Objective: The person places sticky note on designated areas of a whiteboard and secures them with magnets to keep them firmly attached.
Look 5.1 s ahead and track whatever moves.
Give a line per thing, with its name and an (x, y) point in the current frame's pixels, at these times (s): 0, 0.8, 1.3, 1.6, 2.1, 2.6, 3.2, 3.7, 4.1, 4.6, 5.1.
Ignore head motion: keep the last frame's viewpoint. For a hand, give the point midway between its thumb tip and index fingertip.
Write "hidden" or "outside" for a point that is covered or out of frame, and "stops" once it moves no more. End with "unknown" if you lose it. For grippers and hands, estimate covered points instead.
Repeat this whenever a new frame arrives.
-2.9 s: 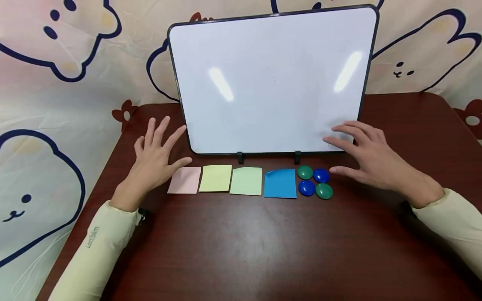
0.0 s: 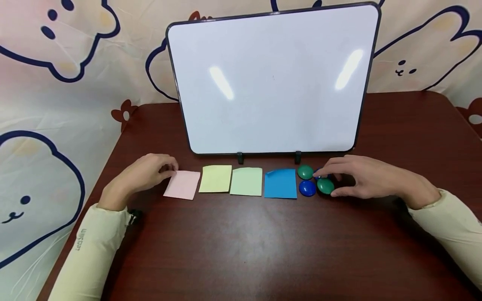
pink sticky note: (182, 185) (183, 182) (183, 180) (183, 178) (183, 173) (179, 168) (184, 163) (187, 159) (194, 155) (197, 145) (204, 136)
green round magnet: (325, 186) (328, 184) (328, 180) (327, 176) stops
left hand: (170, 173) (170, 170) (169, 168) (168, 166) (167, 162) (165, 157) (165, 153) (168, 146) (174, 143) (176, 134) (182, 124)

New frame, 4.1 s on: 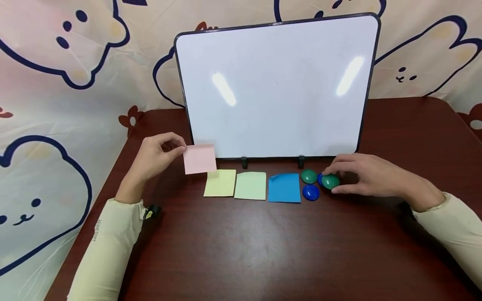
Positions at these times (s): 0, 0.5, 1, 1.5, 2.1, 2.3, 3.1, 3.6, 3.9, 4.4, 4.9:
pink sticky note: (200, 159) (203, 149) (209, 140) (216, 134) stops
green round magnet: (331, 181) (332, 180) (332, 180) (332, 179) (334, 170) (332, 169) (324, 158) (320, 157) (317, 159) (315, 159) (308, 163)
left hand: (180, 147) (182, 138) (189, 129) (195, 124) (197, 122) stops
right hand: (324, 185) (326, 184) (326, 183) (325, 183) (329, 174) (327, 174) (318, 161) (313, 161) (312, 162) (310, 163) (304, 167)

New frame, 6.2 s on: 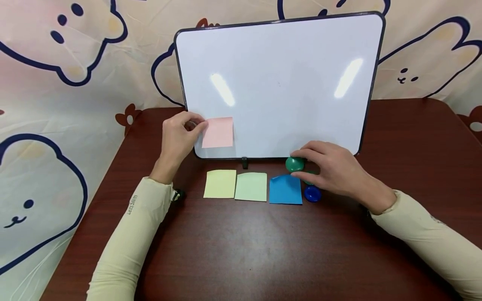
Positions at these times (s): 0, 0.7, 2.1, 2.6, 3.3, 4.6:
green round magnet: (294, 165) (285, 165) (271, 165) (267, 166) (258, 167) (247, 166)
right hand: (290, 169) (280, 170) (265, 169) (260, 171) (253, 171) (241, 169)

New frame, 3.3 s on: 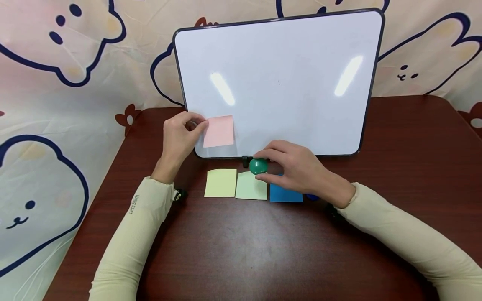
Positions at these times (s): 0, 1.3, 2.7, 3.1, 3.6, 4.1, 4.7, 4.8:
green round magnet: (258, 166) (247, 165) (231, 153) (229, 147) (228, 139) (224, 137) (224, 132) (223, 131)
right hand: (253, 170) (241, 168) (225, 158) (223, 151) (222, 142) (219, 140) (218, 135) (217, 133)

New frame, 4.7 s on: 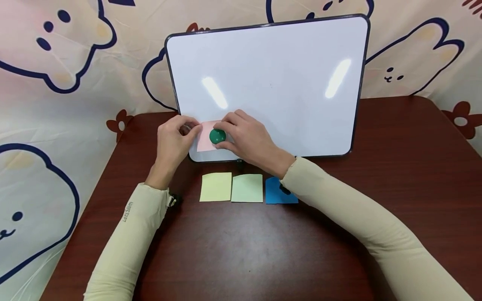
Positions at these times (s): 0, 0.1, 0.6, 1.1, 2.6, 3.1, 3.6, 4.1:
green round magnet: (218, 135) (217, 134) (216, 132) (215, 130) (211, 124) stops
right hand: (212, 138) (211, 137) (210, 134) (209, 131) (205, 125) (205, 126) (208, 125) (213, 125)

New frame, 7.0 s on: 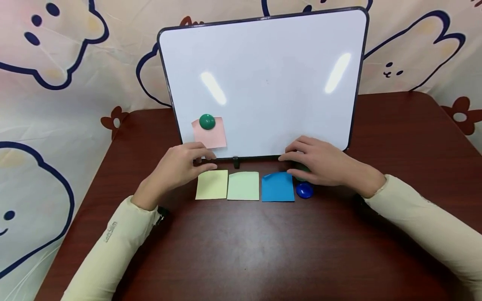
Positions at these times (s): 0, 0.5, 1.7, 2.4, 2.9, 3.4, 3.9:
left hand: (210, 164) (203, 176) (198, 178) (196, 178) (196, 175) (196, 172) (197, 169)
right hand: (281, 167) (297, 175) (312, 181) stops

